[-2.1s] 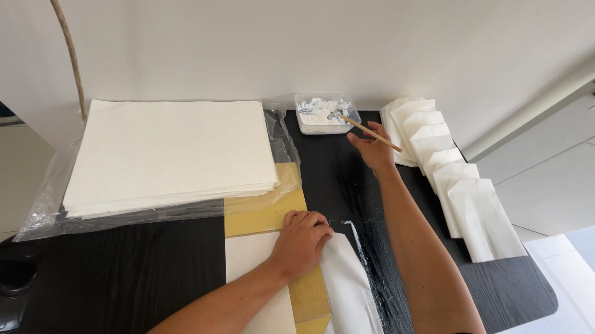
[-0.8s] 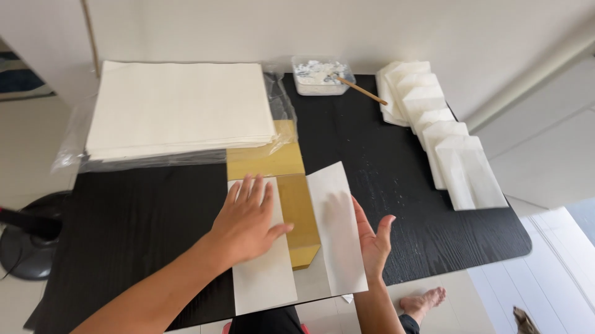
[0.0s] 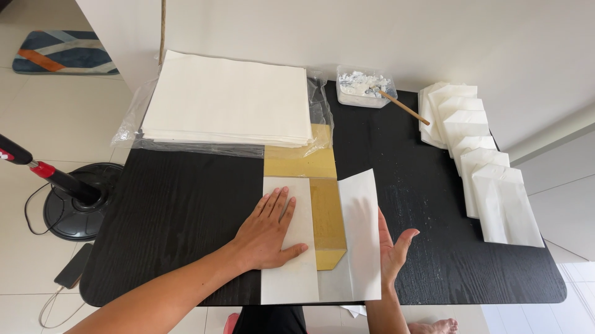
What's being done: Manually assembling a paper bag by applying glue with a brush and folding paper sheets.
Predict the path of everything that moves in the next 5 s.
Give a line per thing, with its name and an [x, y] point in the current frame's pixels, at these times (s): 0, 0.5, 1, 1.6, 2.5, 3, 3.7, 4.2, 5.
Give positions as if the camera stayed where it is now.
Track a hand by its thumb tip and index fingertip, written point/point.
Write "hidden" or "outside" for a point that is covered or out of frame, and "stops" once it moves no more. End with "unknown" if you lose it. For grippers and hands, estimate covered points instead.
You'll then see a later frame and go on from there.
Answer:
white paper sheet (bag blank): [316, 241] [304, 241] [306, 239] [306, 238] [305, 236] [306, 235] [303, 240] [301, 237] [300, 233]
left hand: [307, 245]/[295, 198] [310, 256]/[299, 200] [308, 316]/[321, 257] outside/[308, 285] [298, 305]/[287, 251] [301, 301]/[286, 255] [283, 265]/[288, 242] [285, 237]/[286, 222] [302, 248]/[287, 249]
right hand: [414, 229]/[370, 203] [393, 224]/[351, 195] [348, 188]/[311, 201] [309, 215]/[306, 194] [315, 306]/[323, 259] [335, 289]/[325, 255] [340, 278]/[327, 245] [328, 258]/[322, 224] [345, 235]/[333, 223]

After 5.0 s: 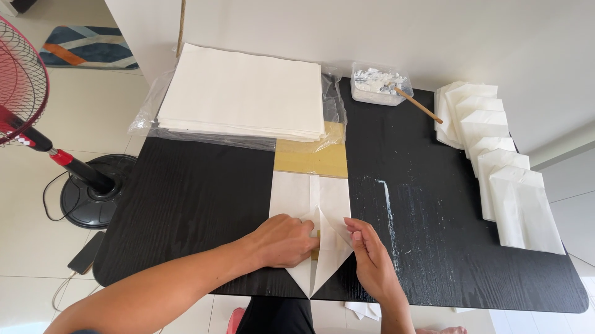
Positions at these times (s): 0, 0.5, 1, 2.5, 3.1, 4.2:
left hand: [312, 245]/[297, 246] [318, 256]/[314, 237] [302, 246]/[313, 225] [304, 245]/[311, 209] [305, 261]/[303, 224] [307, 303]/[311, 262]
right hand: [356, 233]/[344, 221] [346, 237]/[340, 221] [335, 250]/[333, 224] [315, 239]/[315, 210] [317, 236]/[313, 211] [311, 303]/[319, 262]

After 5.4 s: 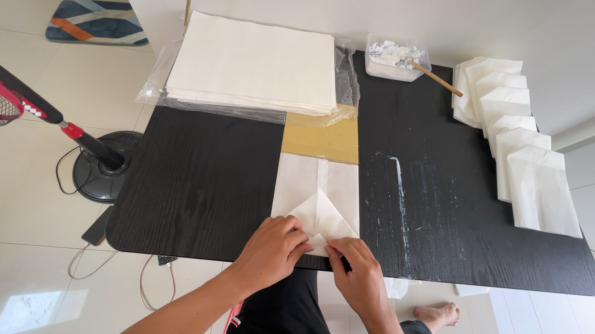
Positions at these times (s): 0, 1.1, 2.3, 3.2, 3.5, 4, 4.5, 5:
left hand: [310, 245]/[302, 248] [318, 230]/[301, 205] [310, 204]/[311, 202] [295, 227]/[288, 235] [301, 257]/[311, 236] [308, 250]/[314, 231] [317, 236]/[318, 205] [303, 227]/[314, 206]
right hand: [329, 250]/[328, 245] [318, 235]/[334, 211] [327, 213]/[329, 206] [328, 236]/[318, 232] [330, 247]/[312, 240] [317, 259]/[314, 240] [319, 235]/[325, 226] [334, 231]/[331, 210]

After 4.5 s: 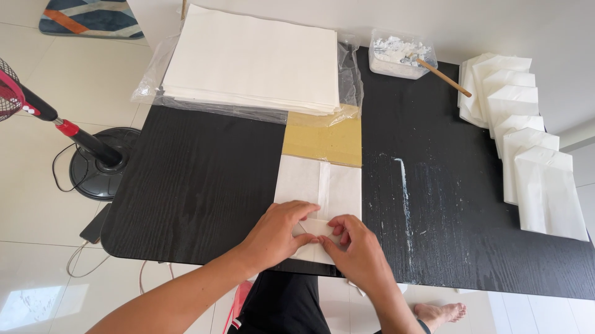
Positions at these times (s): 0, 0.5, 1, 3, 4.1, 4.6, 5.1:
wooden-handled glue brush: [443, 77] [443, 77] [443, 77] [457, 45] [456, 39] [453, 32] [493, 26]
left hand: [320, 242]/[321, 209] [306, 233]/[317, 210] [302, 222]/[307, 224] unknown
right hand: [323, 240]/[328, 230] [338, 236]/[335, 214] [331, 238]/[330, 218] [459, 41]/[452, 44] [462, 29]/[453, 38] [458, 21]/[448, 29] [508, 22]/[492, 26]

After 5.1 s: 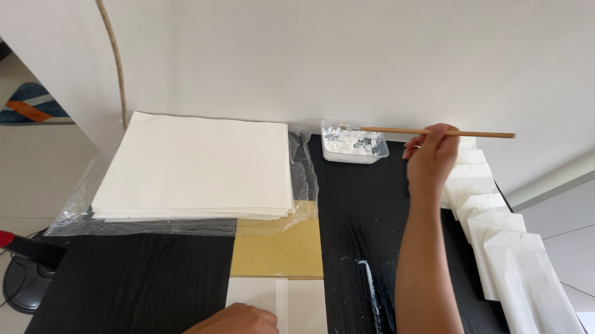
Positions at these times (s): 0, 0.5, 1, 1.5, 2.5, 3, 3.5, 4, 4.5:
wooden-handled glue brush: [430, 132] [439, 199] outside outside outside outside outside outside outside
right hand: [442, 129]/[428, 132] [477, 188]/[473, 189] outside outside outside outside outside outside outside

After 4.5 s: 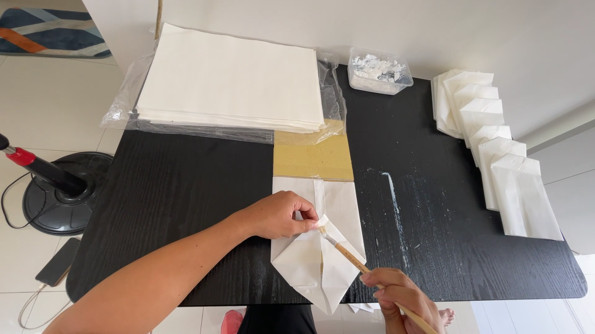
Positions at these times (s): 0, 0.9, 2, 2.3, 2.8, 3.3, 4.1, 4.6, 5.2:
wooden-handled glue brush: [383, 287] [388, 290] [440, 278] [430, 255] [436, 238] [445, 266] [458, 273] [438, 278] [439, 284]
right hand: [387, 293]/[378, 297] [384, 289]/[378, 295] [399, 271]/[393, 267] [391, 250]/[385, 245] [396, 230]/[392, 226] [410, 260]/[407, 256] [422, 263]/[422, 261] [406, 256]/[414, 261] [405, 265]/[412, 269]

